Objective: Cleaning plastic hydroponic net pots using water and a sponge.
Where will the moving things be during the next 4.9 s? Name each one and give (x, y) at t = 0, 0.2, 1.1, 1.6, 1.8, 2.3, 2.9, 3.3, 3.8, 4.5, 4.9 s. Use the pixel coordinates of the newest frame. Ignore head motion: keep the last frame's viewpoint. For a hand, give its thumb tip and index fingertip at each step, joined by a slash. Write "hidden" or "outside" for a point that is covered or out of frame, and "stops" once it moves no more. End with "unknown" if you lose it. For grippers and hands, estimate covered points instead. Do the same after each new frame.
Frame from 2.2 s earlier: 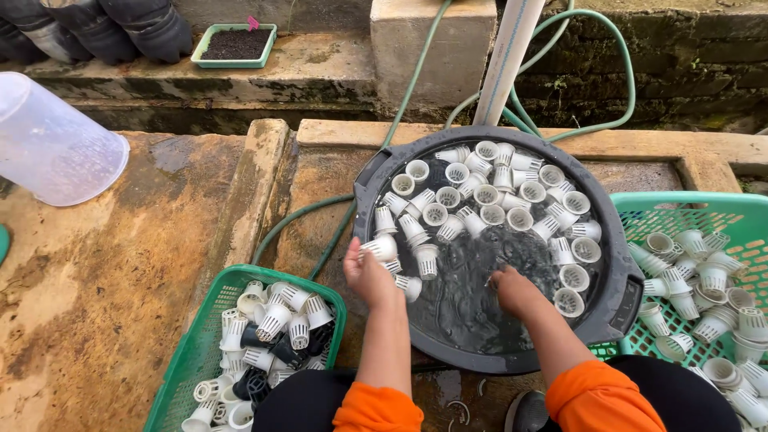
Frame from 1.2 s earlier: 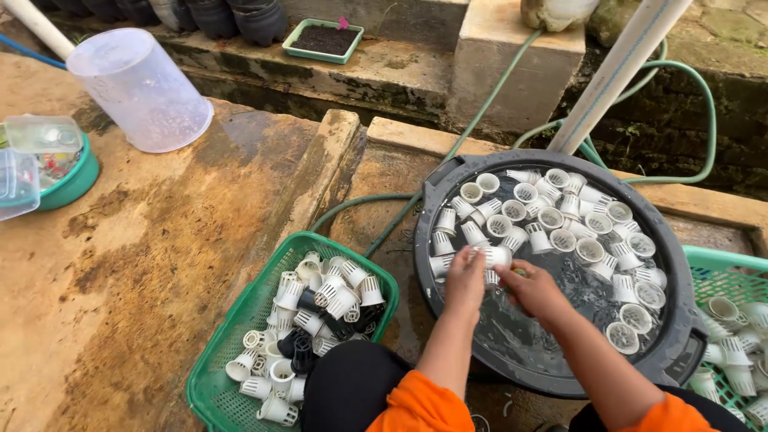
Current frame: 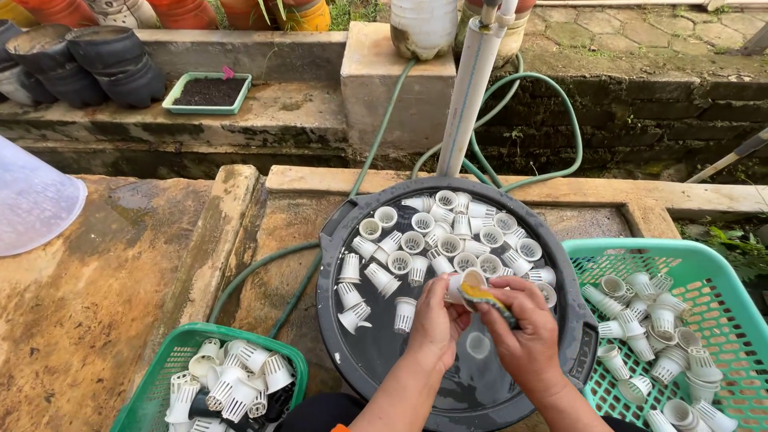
white plastic net pot: (464, 287) (454, 289) (442, 311) (434, 318) (431, 313) (443, 314) (442, 322) (446, 317) (458, 328) (452, 327) (441, 301)
yellow and green sponge: (486, 299) (473, 306) hidden hidden hidden (477, 335) hidden hidden hidden hidden (477, 292)
left hand: (441, 277)/(456, 279) (438, 271)/(444, 273) (418, 267)/(435, 277) (410, 257)/(439, 283) (394, 269)/(422, 285) (414, 263)/(432, 276) (410, 263)/(436, 288) (418, 272)/(444, 284) (441, 267)/(442, 297) (430, 271)/(443, 286) (419, 283)/(431, 276)
right hand: (489, 303)/(493, 289) (469, 325)/(468, 303) (461, 344)/(443, 327) (457, 346)/(447, 332) (456, 342)/(435, 325) (476, 331)/(459, 330) (452, 361)/(442, 347) (459, 339)/(451, 346) (458, 356)/(451, 342) (465, 345)/(460, 337) (499, 312)/(488, 280)

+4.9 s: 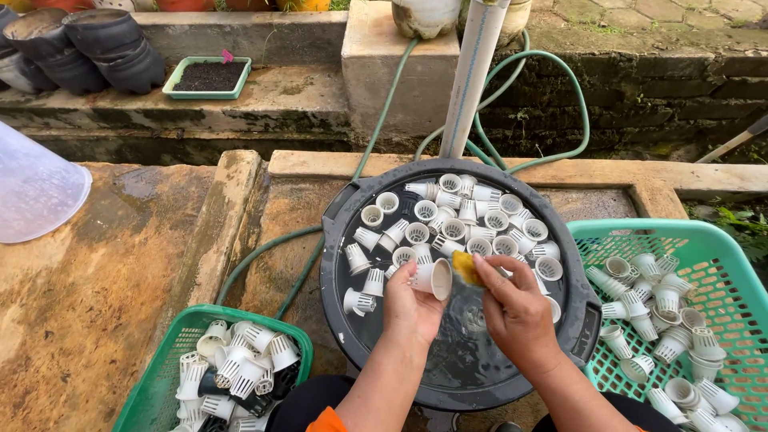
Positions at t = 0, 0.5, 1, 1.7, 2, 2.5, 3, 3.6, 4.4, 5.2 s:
white plastic net pot: (432, 278) (426, 276) (433, 278) (444, 270) (415, 260) (438, 264) (451, 265) (451, 267) (460, 280) (454, 277)
yellow and green sponge: (467, 269) (441, 302) (451, 278) (457, 279) (459, 279) (464, 277) (475, 271) (469, 276) (485, 250) (469, 274)
left hand: (410, 261)/(423, 255) (405, 259)/(411, 254) (415, 259)/(421, 254) (447, 262)/(443, 249) (421, 248)/(418, 245) (419, 251)/(440, 254) (432, 250)/(451, 274) (436, 254)/(445, 271) (436, 251)/(461, 285) (433, 254)/(454, 260)
right hand: (488, 288)/(477, 256) (457, 318)/(437, 293) (460, 313)/(442, 286) (453, 300)/(447, 271) (455, 296)/(456, 284) (464, 294)/(460, 277) (469, 287)/(468, 275) (460, 294)/(458, 281) (481, 267)/(477, 252) (465, 296)/(464, 284)

